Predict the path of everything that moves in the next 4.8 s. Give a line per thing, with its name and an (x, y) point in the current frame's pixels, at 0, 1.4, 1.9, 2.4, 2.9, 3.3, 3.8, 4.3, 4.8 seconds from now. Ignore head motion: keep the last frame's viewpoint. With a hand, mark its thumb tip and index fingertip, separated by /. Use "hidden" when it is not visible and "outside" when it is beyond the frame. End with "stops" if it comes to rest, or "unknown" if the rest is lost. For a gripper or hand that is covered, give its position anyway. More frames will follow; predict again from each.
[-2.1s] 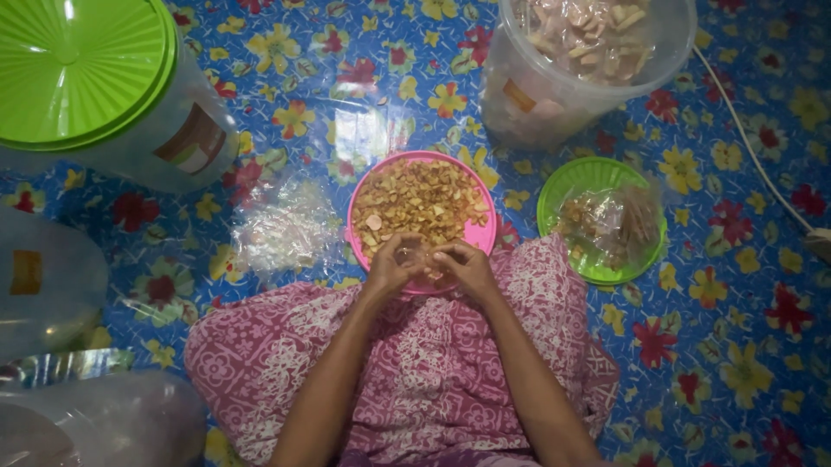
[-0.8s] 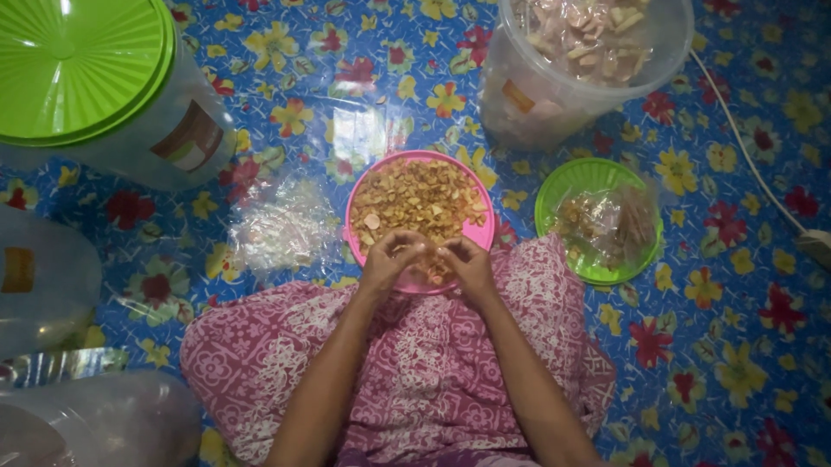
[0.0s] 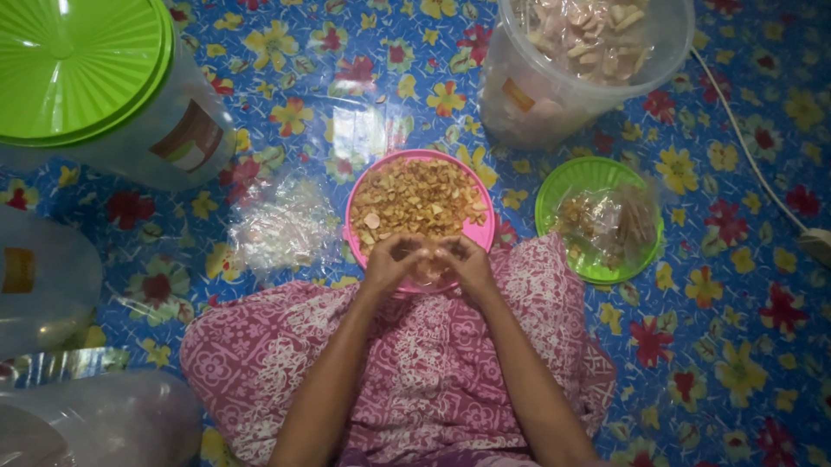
small clear plastic bag filled with chips: (430, 263) (428, 279) (433, 270) (432, 266) (431, 272) (434, 269) (475, 246) (595, 210) (598, 215)
left hand: (427, 257)/(420, 241) (425, 260)/(423, 260) (425, 268)/(421, 253) (412, 254)/(408, 257) (427, 259)/(423, 256) (422, 252)/(420, 252) (416, 234)/(414, 219) (422, 244)/(422, 232) (369, 225)/(369, 216)
right hand: (434, 253)/(439, 240) (429, 268)/(431, 263) (447, 254)/(446, 255) (459, 246)/(457, 247) (436, 262)/(436, 262) (438, 259)/(439, 258) (473, 247)/(471, 240) (594, 212)/(600, 211) (562, 225)/(566, 220)

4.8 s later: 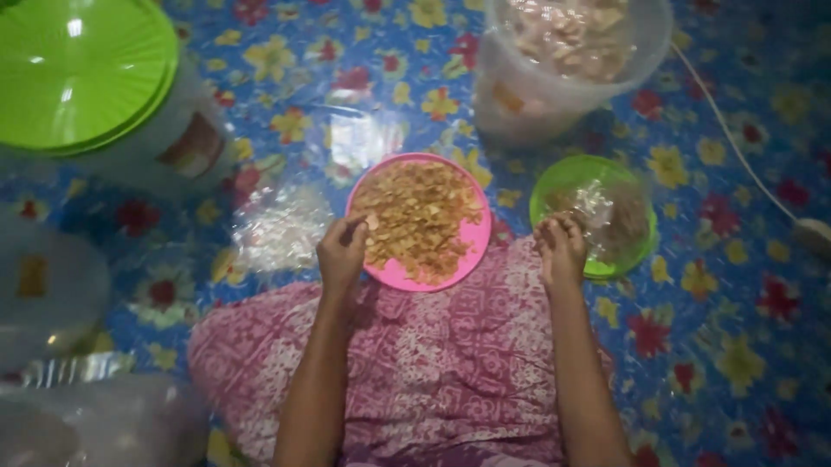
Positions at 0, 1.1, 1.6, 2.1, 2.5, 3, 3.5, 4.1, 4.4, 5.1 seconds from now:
small empty clear plastic bag: hidden hidden (304, 223) (373, 235) (408, 260) (420, 264) (422, 263) (437, 253) (434, 253) (409, 261)
left hand: (364, 225)/(364, 216) (346, 250)/(335, 228) (324, 225)/(325, 224) (393, 252)/(390, 249) (425, 278)/(430, 272) (425, 272)/(409, 237) (410, 287)/(398, 247) (272, 236)/(278, 222) (349, 256)/(338, 231) (387, 256)/(373, 231)
right hand: (553, 221)/(557, 217) (474, 235)/(475, 228) (472, 237)/(472, 228) (429, 265)/(424, 254) (426, 267)/(424, 263) (429, 260)/(428, 259) (437, 251)/(435, 252) (451, 245)/(450, 245) (448, 249)/(448, 244) (431, 260)/(429, 250)

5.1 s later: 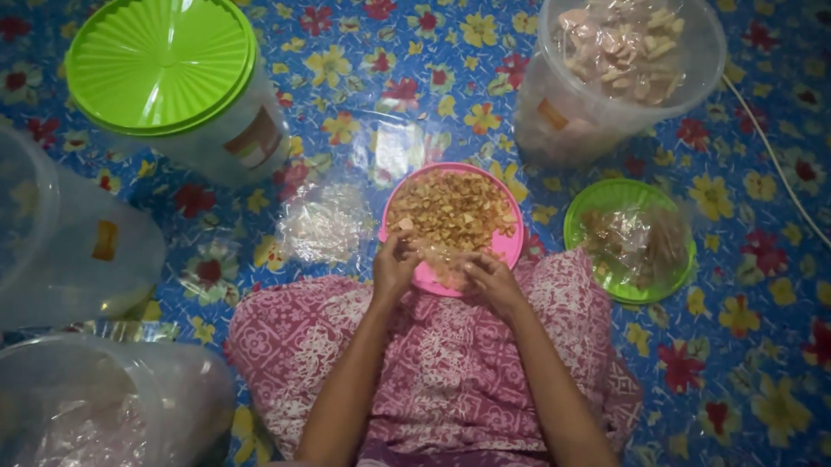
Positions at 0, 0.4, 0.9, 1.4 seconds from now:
left hand: (422, 256)/(411, 231) (417, 249)/(410, 229) (464, 270)/(457, 264) (450, 266)/(448, 264)

